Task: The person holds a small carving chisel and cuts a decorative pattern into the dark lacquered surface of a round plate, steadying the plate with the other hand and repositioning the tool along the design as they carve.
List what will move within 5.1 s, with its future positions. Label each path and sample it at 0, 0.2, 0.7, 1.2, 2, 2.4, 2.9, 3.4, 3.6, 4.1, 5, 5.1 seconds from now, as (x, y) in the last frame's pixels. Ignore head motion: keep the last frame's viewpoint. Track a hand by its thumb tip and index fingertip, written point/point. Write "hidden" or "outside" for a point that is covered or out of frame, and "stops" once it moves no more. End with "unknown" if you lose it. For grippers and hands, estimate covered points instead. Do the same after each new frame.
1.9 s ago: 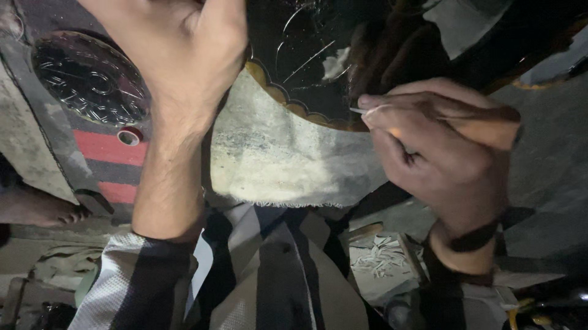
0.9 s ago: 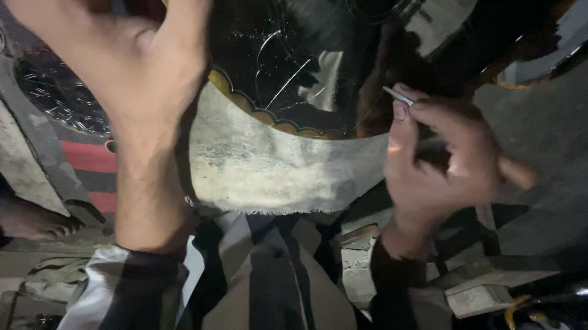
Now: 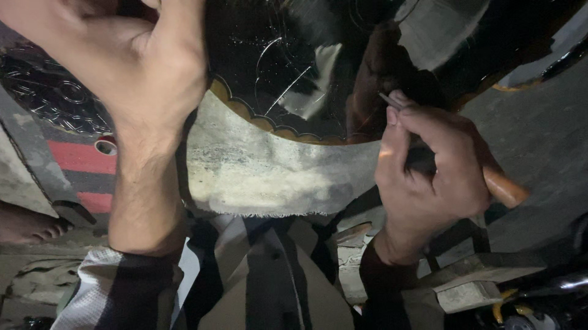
wooden-handled carving chisel: (455, 147) (449, 148) (436, 164) (424, 171) (416, 177) (410, 181) (399, 189) (481, 157) (406, 152) (381, 136) (388, 145) (389, 146)
large black lacquered plate with yellow rim: (367, 26) (363, 33) (365, 39) (357, 42) (359, 44) (363, 41) (362, 42) (347, 39) (345, 31) (323, 16) (331, 39) (330, 39)
small red-handled tool: hidden hidden hidden hidden hidden hidden hidden (125, 61) (154, 24) hidden hidden hidden
left hand: outside (176, 3)/outside outside (164, 3)/outside outside outside outside (171, 13)/(102, 1) outside/(146, 6) outside/(162, 29) outside/(170, 38) outside/(171, 40)
right hand: (399, 106)/(407, 109) (393, 110)/(402, 113) (381, 126)/(393, 129) (378, 133)/(386, 141) (369, 141)/(377, 146) (367, 146)/(377, 150) (355, 155)/(363, 154) (436, 127)/(445, 124) (358, 125)/(364, 127) (330, 101)/(334, 105) (321, 128)/(326, 132) (319, 126)/(325, 133)

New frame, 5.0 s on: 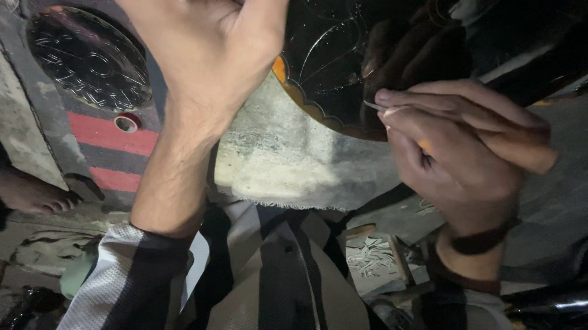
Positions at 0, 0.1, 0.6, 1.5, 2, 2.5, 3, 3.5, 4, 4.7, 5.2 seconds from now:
wooden-handled carving chisel: (463, 135) (465, 136) (458, 146) (523, 147) (519, 144) (515, 146) (502, 156) (488, 162) (486, 163) (460, 175) (469, 170)
large black lacquered plate with yellow rim: (418, 20) (416, 20) (416, 31) (433, 28) (439, 24) (435, 21) (434, 24) (433, 23) (435, 21) (425, 29) (434, 10)
left hand: outside/(249, 5) outside/(248, 8) outside/(248, 16) outside outside outside outside outside outside/(252, 3) outside outside
right hand: (386, 114)/(396, 118) (385, 112)/(395, 118) (381, 129)/(390, 130) (429, 125)/(447, 122) (463, 102)/(480, 109) (462, 101)/(473, 109) (455, 109)/(463, 120) (445, 118)/(453, 128) (441, 119)/(452, 126) (419, 130)/(432, 132) (429, 135)/(439, 136)

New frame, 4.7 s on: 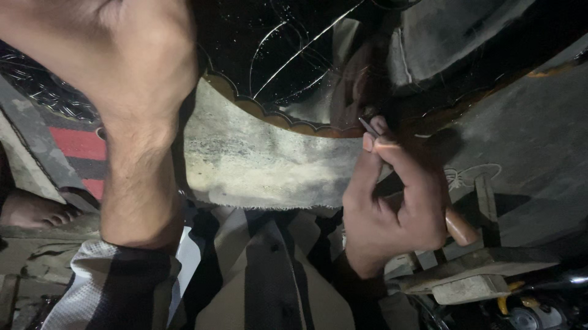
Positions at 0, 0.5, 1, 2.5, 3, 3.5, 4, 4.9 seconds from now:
wooden-handled carving chisel: (417, 181) (430, 172) (433, 151) (410, 152) (414, 159) (422, 162) (428, 157) (462, 150)
large black lacquered plate with yellow rim: (377, 16) outside (365, 13) (345, 30) (349, 40) (352, 40) outside outside
left hand: outside/(134, 3) outside outside outside/(148, 42) outside/(134, 21) outside/(128, 9) outside outside
right hand: (373, 132)/(385, 135) (387, 136)/(398, 136) (378, 117)/(391, 118) (341, 122)/(343, 125) (330, 130)/(338, 137) (336, 143)/(348, 152) (352, 154)/(359, 157) (411, 96)/(418, 104)

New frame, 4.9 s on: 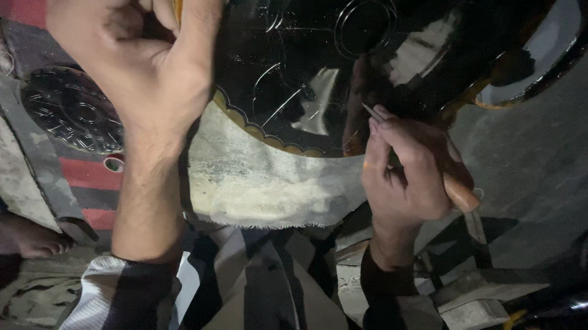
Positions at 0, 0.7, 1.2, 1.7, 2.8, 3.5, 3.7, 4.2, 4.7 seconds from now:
wooden-handled carving chisel: (419, 156) (422, 159) (416, 166) (411, 176) (395, 188) (382, 195) (383, 195) (475, 154) (388, 157)
large black lacquered plate with yellow rim: (363, 37) (361, 41) (357, 46) (351, 57) (349, 58) (355, 56) (348, 47) (345, 50) (337, 52)
left hand: outside/(184, 36) outside/(180, 17) (184, 9)/(119, 2) (180, 15)/outside (179, 8)/outside (182, 13)/outside (184, 5)/(142, 26) (188, 32)/(147, 28) (194, 26)/(176, 38)
right hand: (379, 118)/(383, 124) (374, 122)/(381, 125) (372, 130)/(379, 135) (366, 138)/(373, 145) (357, 155)/(363, 156) (341, 155)/(349, 157) (345, 163)/(351, 164) (437, 126)/(449, 127) (348, 134)/(354, 134)

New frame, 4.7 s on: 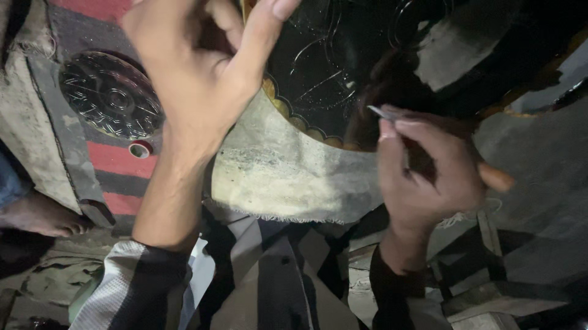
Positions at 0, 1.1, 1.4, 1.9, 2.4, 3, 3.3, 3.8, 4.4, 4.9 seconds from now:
wooden-handled carving chisel: (441, 147) (419, 136) (425, 140) (431, 148) (435, 155) (480, 191) (506, 173) (503, 199) (494, 155) (498, 150)
large black lacquered plate with yellow rim: (409, 31) (401, 26) (402, 33) (402, 48) (411, 45) (371, 93) (374, 100) (404, 91) (436, 36) (428, 41)
small red-handled tool: hidden hidden hidden hidden hidden (193, 129) (184, 147) (209, 81) hidden hidden
left hand: outside/(248, 12) outside/(252, 23) outside/(242, 39) outside/(241, 48) outside/(241, 49) (259, 104)/(194, 43) (249, 123)/(182, 61) (269, 45)/(223, 76) outside/(264, 36) outside/(259, 32)
right hand: (397, 122)/(406, 121) (370, 105)/(372, 108) (365, 115)/(368, 110) (367, 129)/(368, 124) (374, 139)/(368, 133) (429, 157)/(439, 158) (485, 152)/(507, 157) (459, 166)/(473, 169) (446, 116)/(455, 123) (449, 110)/(456, 120)

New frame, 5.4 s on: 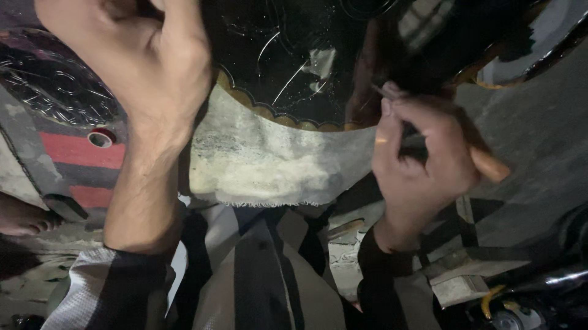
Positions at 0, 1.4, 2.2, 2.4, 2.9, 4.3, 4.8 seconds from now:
wooden-handled carving chisel: (440, 131) (415, 153) (429, 147) (482, 140) (379, 114) (389, 112) (392, 121)
large black lacquered plate with yellow rim: (360, 18) (359, 23) outside (351, 6) outside (346, 5) (349, 16)
left hand: outside/(162, 7) outside outside/(163, 6) outside outside outside/(168, 15) outside/(174, 16)
right hand: (392, 95)/(399, 101) (374, 124)/(381, 128) (393, 124)/(402, 124) (428, 115)/(447, 115) (334, 90)/(339, 90) (322, 109)/(326, 107) (326, 119)/(330, 112)

